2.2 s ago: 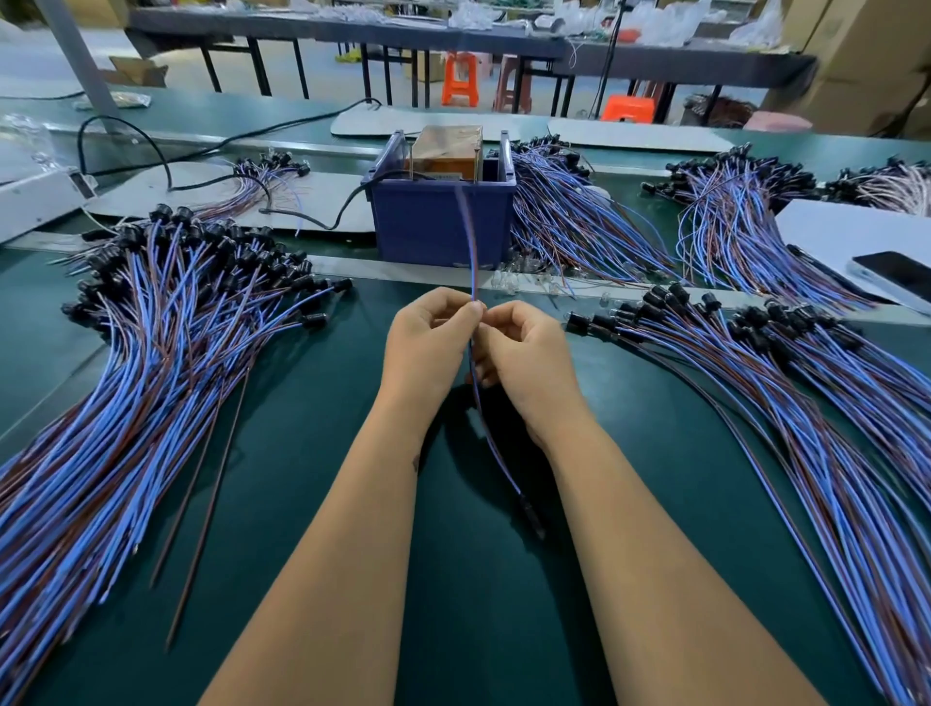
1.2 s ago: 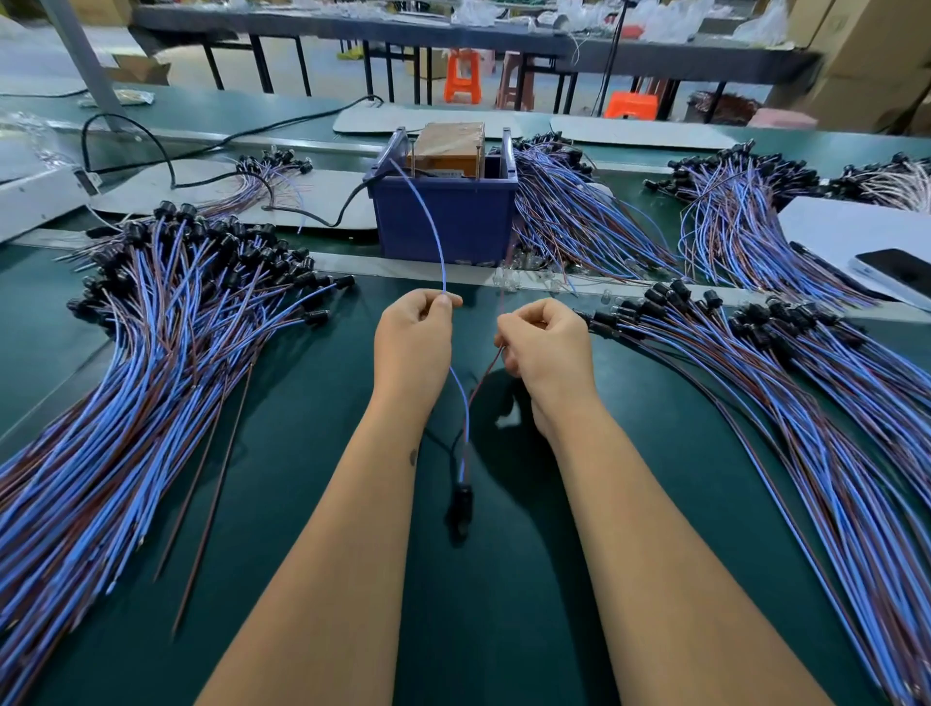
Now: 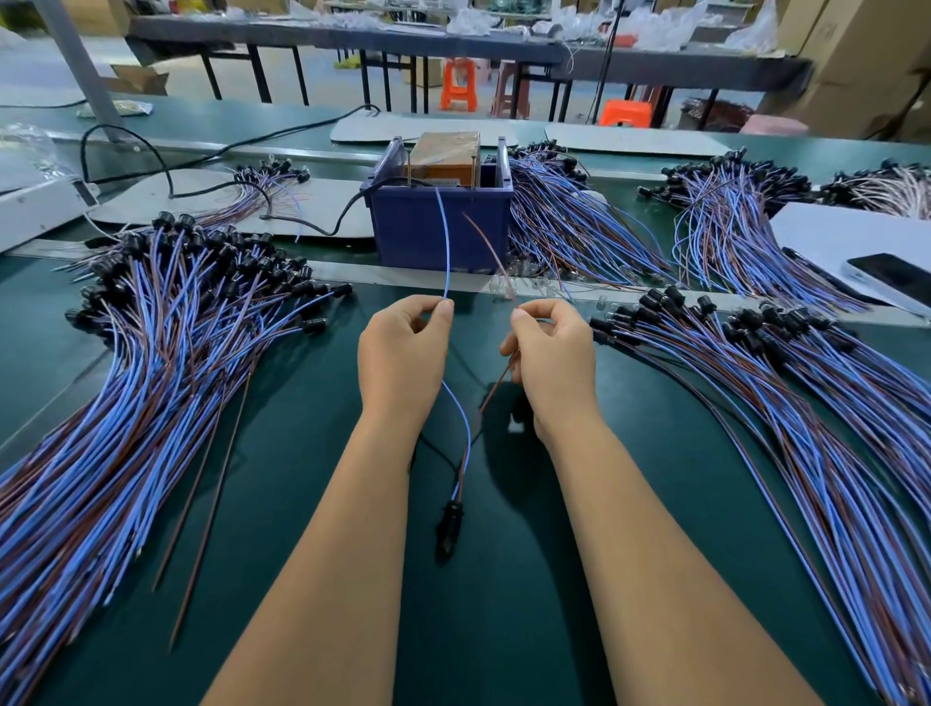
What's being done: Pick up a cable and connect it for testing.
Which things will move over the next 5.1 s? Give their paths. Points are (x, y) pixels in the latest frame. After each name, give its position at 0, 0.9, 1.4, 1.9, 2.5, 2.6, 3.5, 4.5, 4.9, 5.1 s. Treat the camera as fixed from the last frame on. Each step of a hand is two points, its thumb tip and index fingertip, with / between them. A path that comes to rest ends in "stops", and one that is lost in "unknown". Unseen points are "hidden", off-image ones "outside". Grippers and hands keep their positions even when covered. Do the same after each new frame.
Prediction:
blue and brown cable with bulb socket: (463, 412) (472, 403) (468, 403) (470, 404) (461, 405) (466, 394) (622, 460) hidden hidden hidden
blue and brown cable with bulb socket: hidden hidden hidden hidden hidden hidden hidden hidden (261, 356) (311, 334)
left hand: (444, 299)/(455, 308) (423, 295)/(441, 304) (410, 293)/(425, 305) (418, 296)/(435, 305) (454, 293)/(470, 304) (439, 290)/(446, 301) (501, 389)/(550, 385) (373, 347)/(375, 336) (347, 340)/(358, 314) (420, 289)/(441, 292)
right hand: (520, 315)/(514, 318) (537, 298)/(530, 296) (537, 299)/(530, 299) (538, 300)/(530, 298) (463, 319)/(448, 320) (467, 333)/(446, 312) (582, 322)/(581, 344) (490, 343)/(482, 345) (488, 344)/(475, 351) (480, 304)/(444, 326)

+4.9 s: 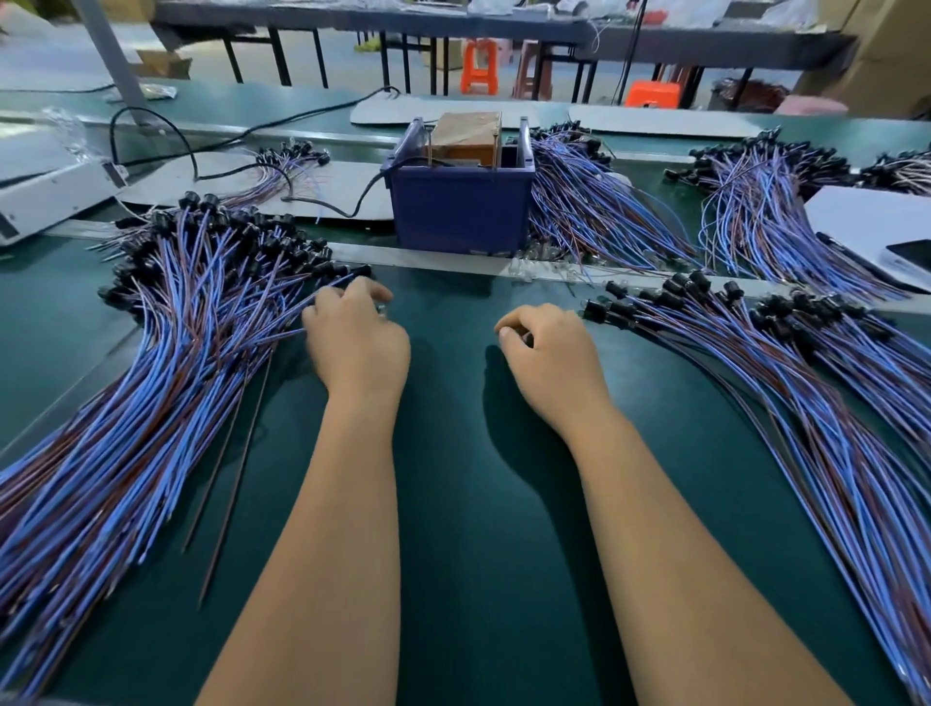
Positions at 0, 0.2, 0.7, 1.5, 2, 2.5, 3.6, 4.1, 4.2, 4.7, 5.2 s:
blue and brown cable with bulb socket: (284, 335) (332, 313) (426, 303) (522, 385) (516, 392) (536, 382) (515, 368) stops
left hand: (367, 320)/(378, 295) (440, 269)/(461, 272) (554, 299)/(561, 374) (472, 285)/(497, 294) (412, 266)/(437, 277) (452, 282)/(476, 296) (403, 263)/(430, 264) stops
right hand: (507, 327)/(493, 333) (500, 285)/(463, 307) (524, 279)/(468, 291) (518, 290)/(491, 311) (541, 276)/(506, 300) (532, 289)/(513, 286) (546, 294)/(535, 294) (547, 294)/(534, 295) (544, 296)/(531, 296) (547, 298)/(534, 297) (550, 298)/(538, 299)

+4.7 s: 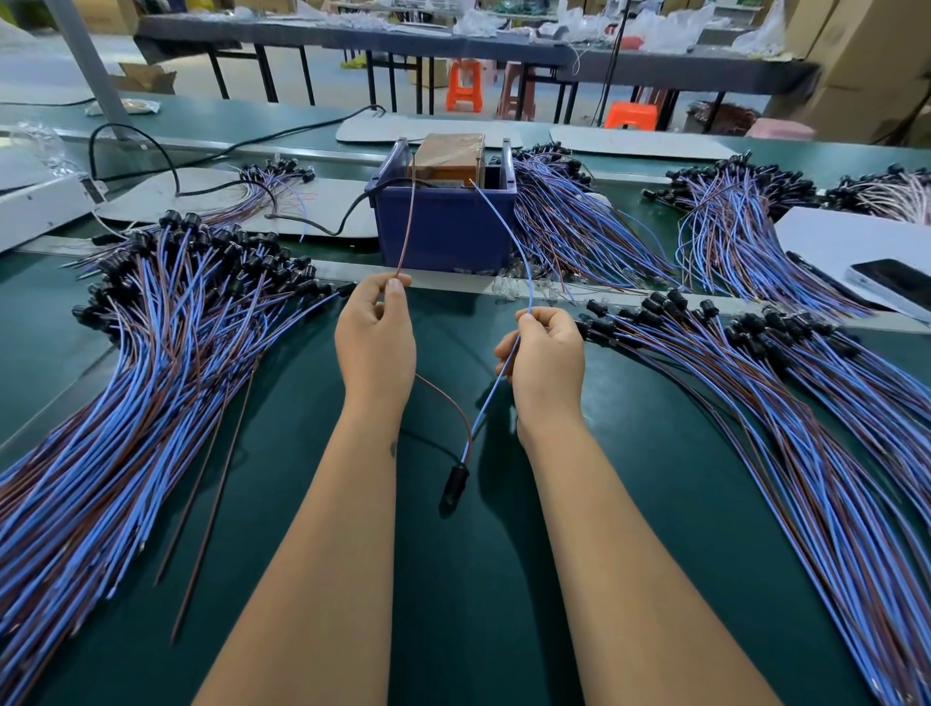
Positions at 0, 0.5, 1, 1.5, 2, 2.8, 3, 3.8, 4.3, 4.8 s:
blue and brown cable with bulb socket: (492, 390) (494, 390) (494, 391) (481, 397) (430, 378) (566, 416) (601, 427) (688, 403) (688, 403) hidden
left hand: (385, 282)/(411, 280) (385, 283)/(411, 280) (384, 282)/(410, 279) (450, 295)/(476, 298) (417, 281)/(424, 288) (478, 325)/(501, 307) (471, 330)/(497, 318) (461, 338)/(490, 321) (453, 331)/(483, 317) (373, 337)/(382, 319)
right hand: (530, 317)/(517, 316) (533, 318)/(520, 318) (533, 318)/(522, 319) (471, 325)/(460, 326) (414, 372)/(414, 303) (549, 324)/(533, 335) (580, 343)/(570, 355) (532, 337)/(542, 322) (563, 331)/(571, 322) (452, 348)/(444, 343)

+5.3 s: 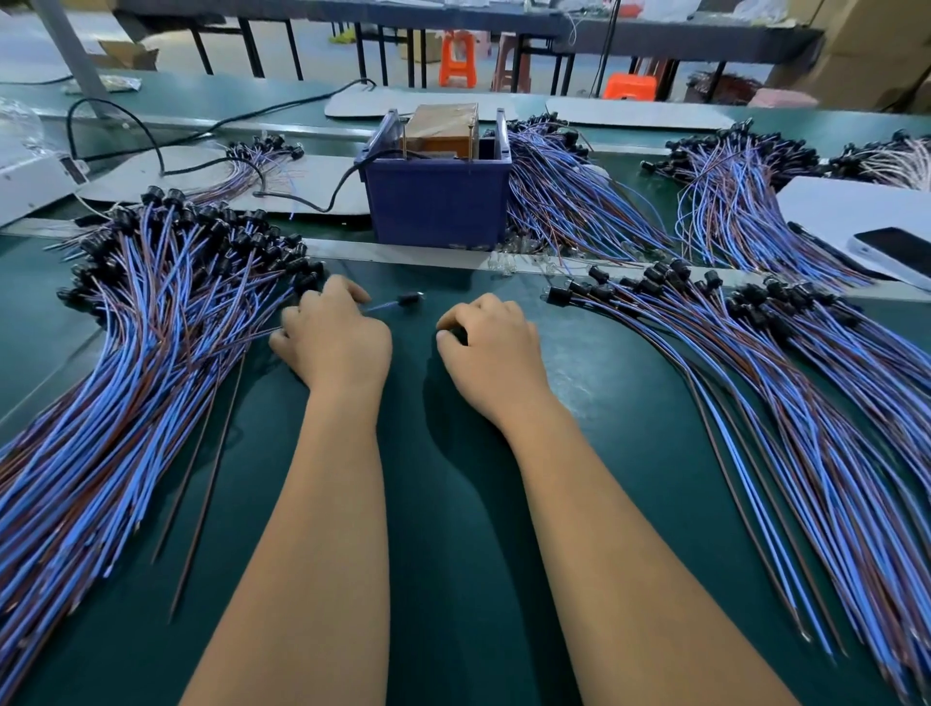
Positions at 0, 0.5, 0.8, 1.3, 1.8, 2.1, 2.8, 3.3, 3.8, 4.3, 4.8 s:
blue and brown cable with bulb socket: (269, 332) (375, 289) (487, 353) (481, 353) (473, 357) (478, 362) (483, 364) (477, 362) stops
left hand: (346, 326)/(360, 298) (493, 312)/(481, 305) (479, 366)/(511, 341) (444, 297)/(470, 282) (461, 293)/(459, 273) (434, 288)/(444, 262) (401, 268)/(404, 255) (398, 271)/(401, 258) (383, 271)/(383, 257) (374, 275)/(377, 260) (370, 277)/(372, 261)
right hand: (445, 327)/(436, 329) (502, 265)/(458, 285) (488, 296)/(489, 276) (471, 312)/(469, 295) (461, 321)/(458, 317) (474, 293)/(471, 298) (506, 289)/(504, 284) (484, 299)/(480, 294) stops

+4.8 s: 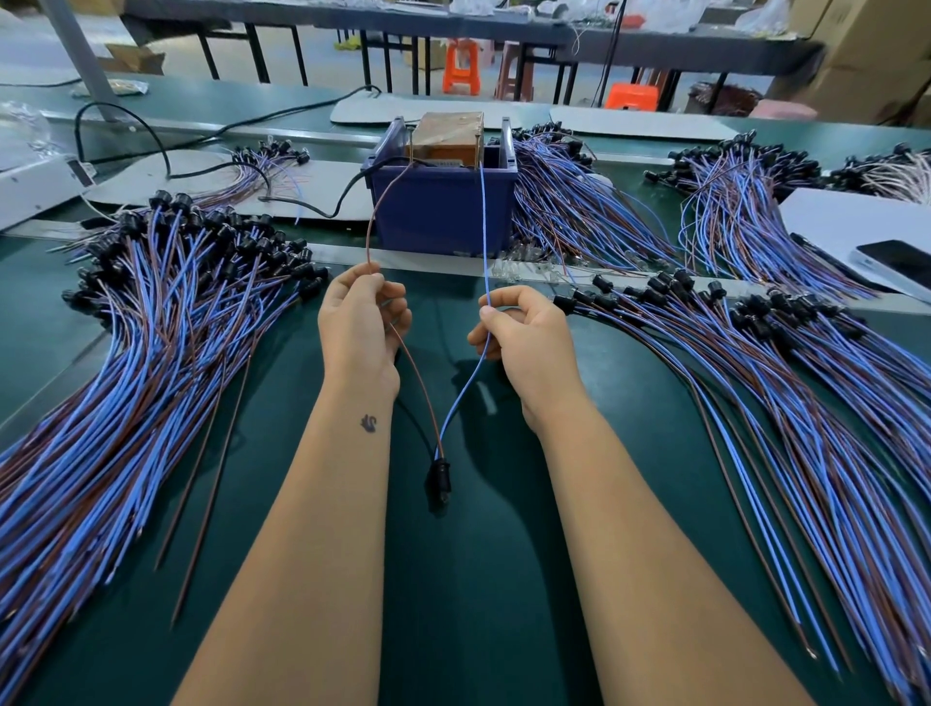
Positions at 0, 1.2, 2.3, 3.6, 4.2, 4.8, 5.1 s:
blue and brown cable with bulb socket: (476, 373) (475, 376) (509, 303) hidden hidden hidden hidden
blue and brown cable with bulb socket: hidden hidden hidden (306, 340) (283, 342) (439, 321) (445, 320)
left hand: (376, 284)/(378, 268) (389, 282)/(394, 270) (496, 310)/(492, 302) (409, 309)/(396, 262) (385, 301)/(382, 289) (543, 324)/(558, 376) (518, 317)/(526, 365)
right hand: (486, 310)/(481, 305) (486, 313)/(478, 308) (545, 276)/(518, 283) (500, 313)/(513, 287) (487, 321)/(469, 318) (512, 296)/(498, 298) (506, 308)/(504, 291)

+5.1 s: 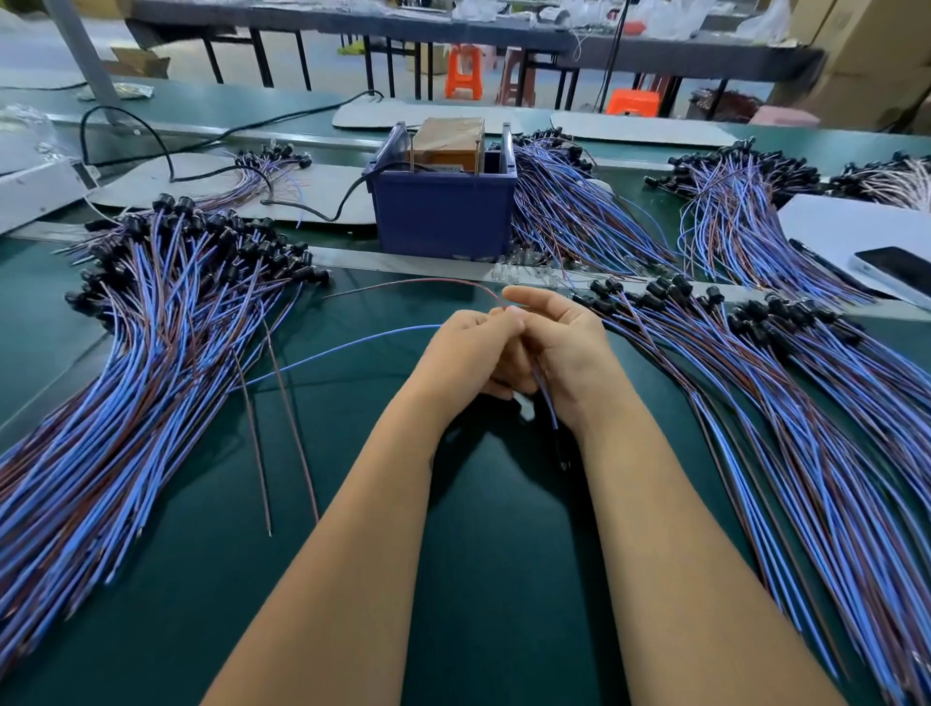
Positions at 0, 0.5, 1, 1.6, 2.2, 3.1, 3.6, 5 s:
blue and brown cable with bulb socket: (444, 323) (450, 374) (491, 400) (449, 403) (440, 405) (437, 408) stops
left hand: (517, 321)/(524, 369) (406, 324)/(408, 267) (504, 353)/(528, 354) (410, 297)/(429, 283) (402, 286)/(421, 274) (413, 294)/(436, 287) (409, 290)/(429, 277) (402, 295)/(422, 284)
right hand: (505, 312)/(503, 295) (490, 333)/(482, 313) (517, 310)/(510, 269) (549, 279)/(515, 280) (540, 296)/(528, 270) (549, 297)/(537, 301) (542, 294)/(531, 292) (538, 295)/(524, 293)

